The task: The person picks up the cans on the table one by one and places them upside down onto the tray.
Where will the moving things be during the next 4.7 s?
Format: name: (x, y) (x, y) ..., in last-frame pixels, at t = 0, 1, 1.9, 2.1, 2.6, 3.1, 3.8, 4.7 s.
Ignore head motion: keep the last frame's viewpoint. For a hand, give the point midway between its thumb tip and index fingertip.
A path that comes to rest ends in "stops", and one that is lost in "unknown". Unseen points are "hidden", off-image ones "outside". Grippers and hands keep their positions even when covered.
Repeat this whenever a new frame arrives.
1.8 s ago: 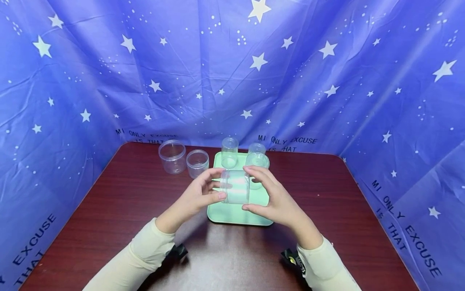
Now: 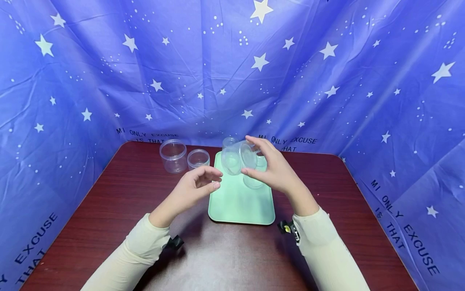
small clear plastic can: (239, 158) (231, 158) (226, 164) (225, 164) (225, 166) (225, 168) (224, 171) (225, 172)
right hand: (249, 154) (235, 151) (227, 159) (228, 160) (228, 164) (228, 166) (225, 169) (227, 171)

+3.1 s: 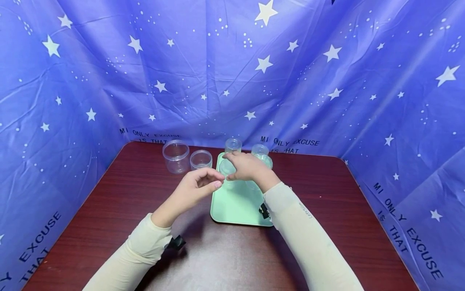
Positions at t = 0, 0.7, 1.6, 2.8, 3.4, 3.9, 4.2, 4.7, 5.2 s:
right hand: (230, 167) (228, 170) (229, 172) (230, 173) (231, 173) (229, 169) (228, 162) (238, 163) (251, 176)

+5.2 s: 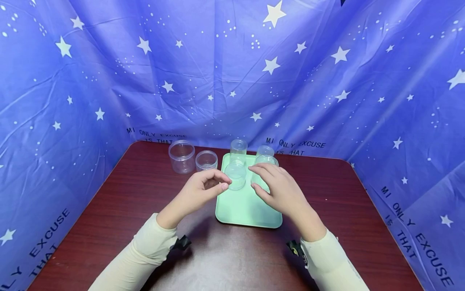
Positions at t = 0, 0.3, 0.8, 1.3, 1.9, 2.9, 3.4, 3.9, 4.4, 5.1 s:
left hand: (234, 185) (235, 187) (235, 187) (232, 184) (225, 181) (224, 164) (223, 161) (223, 162) (220, 163) (219, 163)
right hand: (257, 177) (262, 183) (266, 185) (264, 188) (266, 187) (269, 186) stops

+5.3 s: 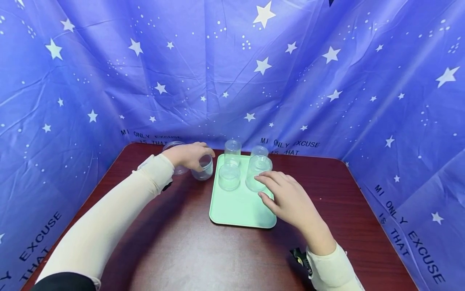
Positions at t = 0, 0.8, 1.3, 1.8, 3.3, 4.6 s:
medium clear plastic can: (202, 166) (202, 165) (205, 166) (211, 172) (231, 181) (237, 185)
left hand: (213, 164) (208, 163) (209, 167) (212, 172) (225, 181) (228, 184)

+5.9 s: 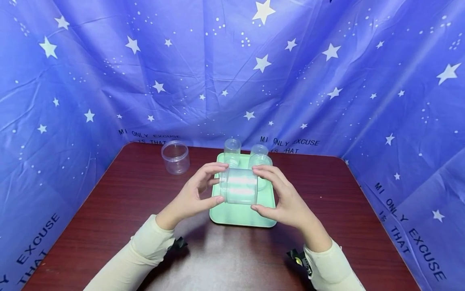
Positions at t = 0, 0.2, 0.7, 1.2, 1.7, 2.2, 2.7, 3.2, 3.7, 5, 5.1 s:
medium clear plastic can: (239, 186) (239, 186) (240, 186) (245, 186) (250, 182) (256, 180) (259, 181) (261, 184) (262, 186) (260, 193) (260, 193)
right hand: (259, 191) (260, 190) (261, 188) (265, 187) (269, 182) (272, 179) (272, 179) (272, 181) (271, 183) (265, 186) (265, 187)

